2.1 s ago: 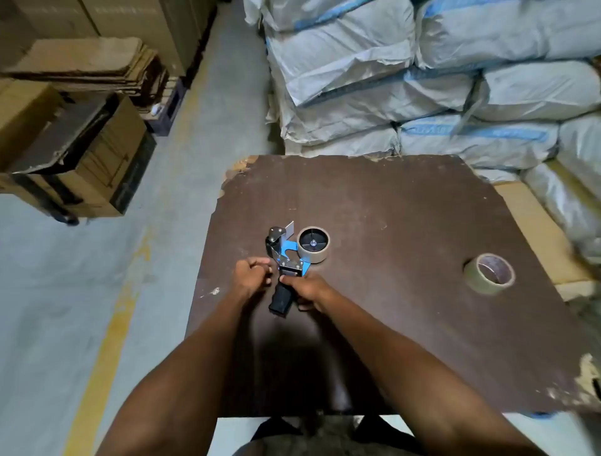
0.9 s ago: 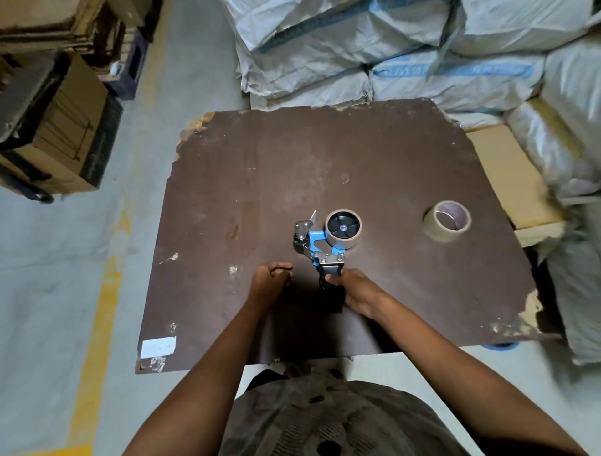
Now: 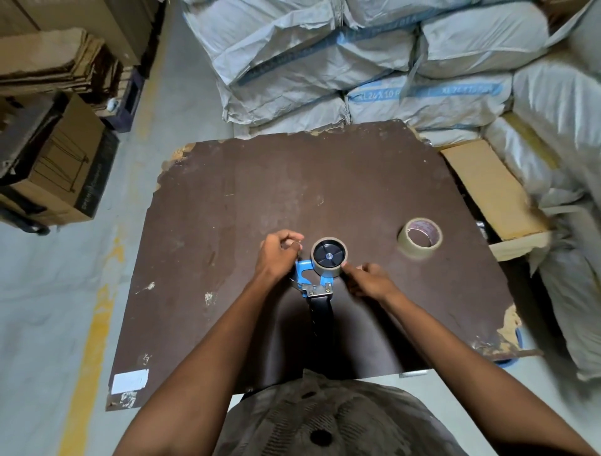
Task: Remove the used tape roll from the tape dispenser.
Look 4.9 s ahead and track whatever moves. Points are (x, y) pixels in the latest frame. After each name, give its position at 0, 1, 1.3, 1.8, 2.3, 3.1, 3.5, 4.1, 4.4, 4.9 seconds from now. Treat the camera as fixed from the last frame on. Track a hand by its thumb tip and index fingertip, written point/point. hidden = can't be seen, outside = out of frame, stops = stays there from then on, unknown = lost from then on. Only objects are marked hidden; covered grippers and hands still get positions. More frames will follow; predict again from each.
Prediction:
left hand: (296, 247)/(303, 242) (321, 255)/(308, 250) (322, 250)/(310, 249) (319, 245)/(309, 247) (320, 246)/(308, 251) (322, 252)/(310, 252) (325, 252)/(313, 254) (323, 244)/(311, 242) stops
right hand: (338, 260)/(353, 281) (337, 264)/(341, 265) (334, 260)/(337, 264) (335, 259)/(336, 265) (338, 255)/(338, 265) (338, 255)/(348, 262) (338, 261)/(342, 265) (340, 256)/(342, 264) (334, 260)/(342, 266) (338, 256)/(342, 258)

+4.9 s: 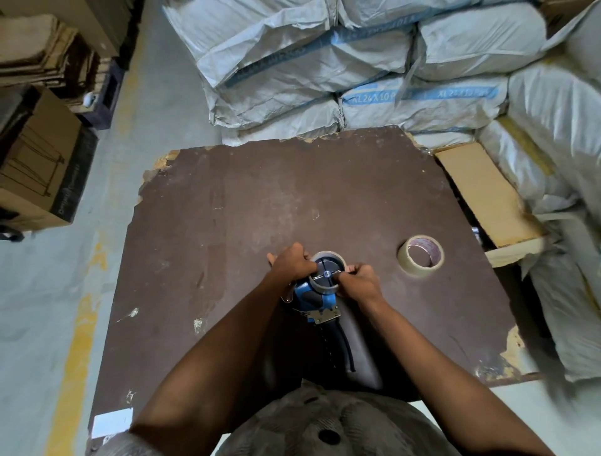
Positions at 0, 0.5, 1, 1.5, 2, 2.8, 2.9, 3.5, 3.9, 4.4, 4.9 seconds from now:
thin used tape roll: (328, 272) (327, 272) (327, 272) (325, 270) (324, 267) (329, 272) (329, 273) (334, 274) (391, 288) (479, 330) (475, 335)
left hand: (315, 265)/(308, 262) (313, 268)/(308, 271) (324, 266)/(311, 270) (329, 290)/(314, 272) (321, 281)/(309, 276) (321, 282)/(307, 276) (318, 281)/(307, 275) (326, 292)/(308, 268) (317, 290)/(322, 259) (346, 312)/(348, 312) (349, 313)/(349, 312)
right hand: (336, 277)/(340, 279) (342, 275)/(342, 284) (332, 273)/(340, 275) (313, 292)/(327, 259) (315, 289)/(326, 259) (317, 292)/(329, 259) (315, 294)/(328, 261) (331, 297)/(332, 255) (373, 306)/(393, 273) (450, 337)/(486, 323) (445, 342)/(496, 319)

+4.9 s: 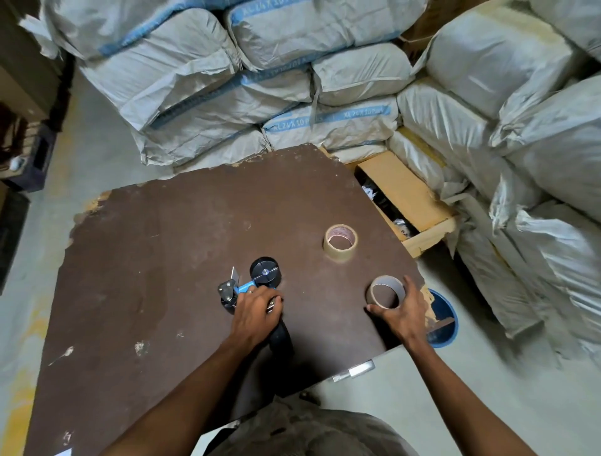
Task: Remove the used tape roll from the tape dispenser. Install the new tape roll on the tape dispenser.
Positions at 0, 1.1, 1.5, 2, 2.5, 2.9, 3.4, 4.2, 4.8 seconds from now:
blue and black tape dispenser: (259, 293) (253, 304) (247, 301) (221, 279) (185, 248) (170, 251) (179, 254) (191, 253) (202, 257)
left hand: (278, 298)/(281, 300) (218, 337)/(228, 332) (211, 342)/(218, 336) (207, 300)/(214, 294) (166, 256)/(186, 257) (163, 242)/(183, 251) (171, 240)/(192, 251) (178, 246)/(203, 257) (194, 256)/(222, 273)
right hand: (366, 308)/(404, 280) (257, 338)/(258, 334) (249, 323)/(250, 327) (226, 300)/(229, 308) (189, 274)/(197, 282) (179, 276)/(187, 283) (184, 278)/(192, 288) (194, 274)/(198, 284) (202, 278)/(201, 286)

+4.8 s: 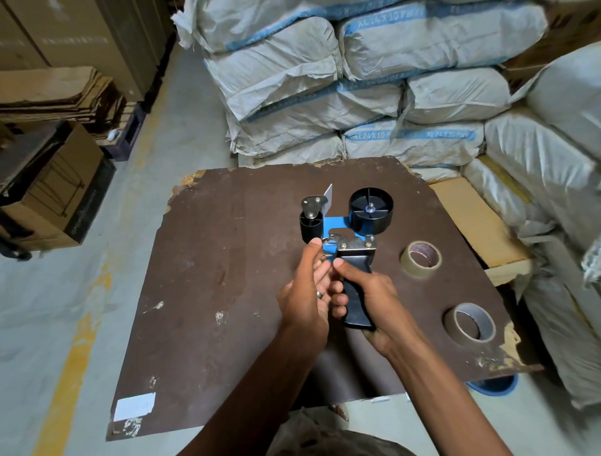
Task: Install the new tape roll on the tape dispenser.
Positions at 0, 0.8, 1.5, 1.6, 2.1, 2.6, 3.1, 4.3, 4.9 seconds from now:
blue and black tape dispenser: (349, 243) (347, 264) (350, 280) (348, 280) (360, 275) (367, 272) (358, 285) stops
full beige tape roll: (421, 259) (421, 259) (421, 259) (421, 259) (422, 257) (414, 258) (389, 255) (376, 257) (365, 265)
left hand: (325, 241)/(340, 263) (279, 273)/(296, 271) (286, 277)/(308, 282) (293, 274)/(315, 280) (329, 257)/(349, 267) (350, 247)/(368, 260) (405, 256)/(385, 221) (386, 254)/(371, 229) (357, 246)/(366, 249)
right hand: (329, 264)/(326, 271) (329, 292)/(330, 291) (336, 306)/(337, 306) (335, 306)/(337, 306) (416, 268)/(417, 260) (406, 262)/(414, 269) (396, 231)/(387, 235) (388, 225)/(369, 244) (370, 244)/(359, 257)

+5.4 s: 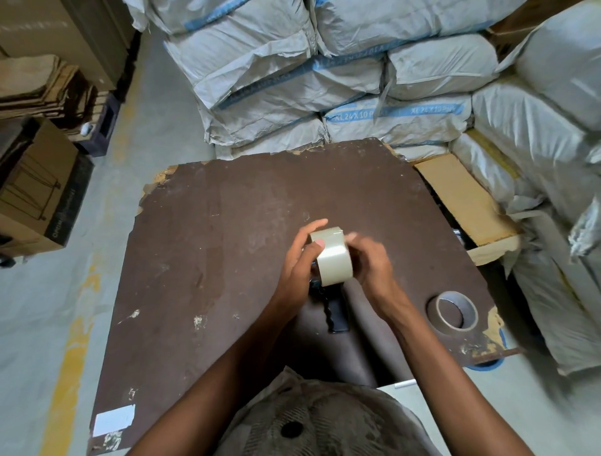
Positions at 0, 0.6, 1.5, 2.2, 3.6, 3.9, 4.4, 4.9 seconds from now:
full beige tape roll: (332, 256) (338, 262) (344, 248) (356, 237) (338, 236) stops
left hand: (322, 244)/(329, 225) (327, 237)/(326, 240) (319, 236)/(329, 240) (304, 229)/(310, 226) (339, 254)/(325, 225) (338, 253)/(331, 227) (338, 256)/(334, 233) (343, 255)/(333, 238)
right hand: (340, 235)/(335, 258) (343, 268)/(334, 266) (348, 253)/(339, 249) (352, 256)/(354, 215) (349, 255)/(350, 222) (350, 258)/(351, 223) (341, 257)/(343, 232) (339, 260)/(341, 236)

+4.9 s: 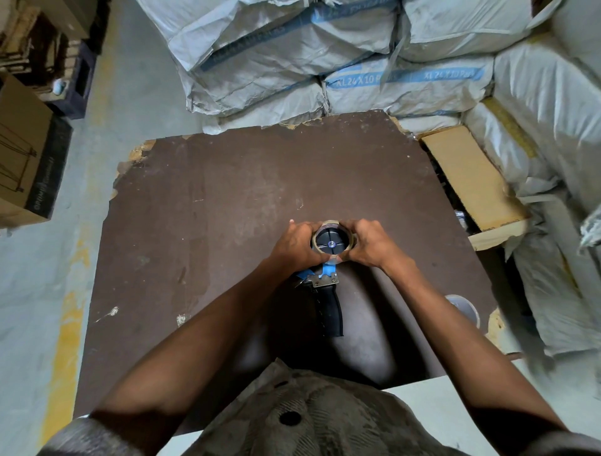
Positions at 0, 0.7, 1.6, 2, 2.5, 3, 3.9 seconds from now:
left hand: (338, 257)/(328, 233) (334, 255)/(322, 229) (332, 256)/(319, 224) (330, 258)/(320, 226) (329, 258)/(320, 229) (312, 264)/(303, 250) (310, 255)/(306, 254)
right hand: (334, 260)/(337, 232) (334, 260)/(338, 229) (332, 261)/(335, 232) (333, 262)/(334, 234) (336, 261)/(335, 233) (330, 262)/(351, 230) (310, 297)/(331, 281)

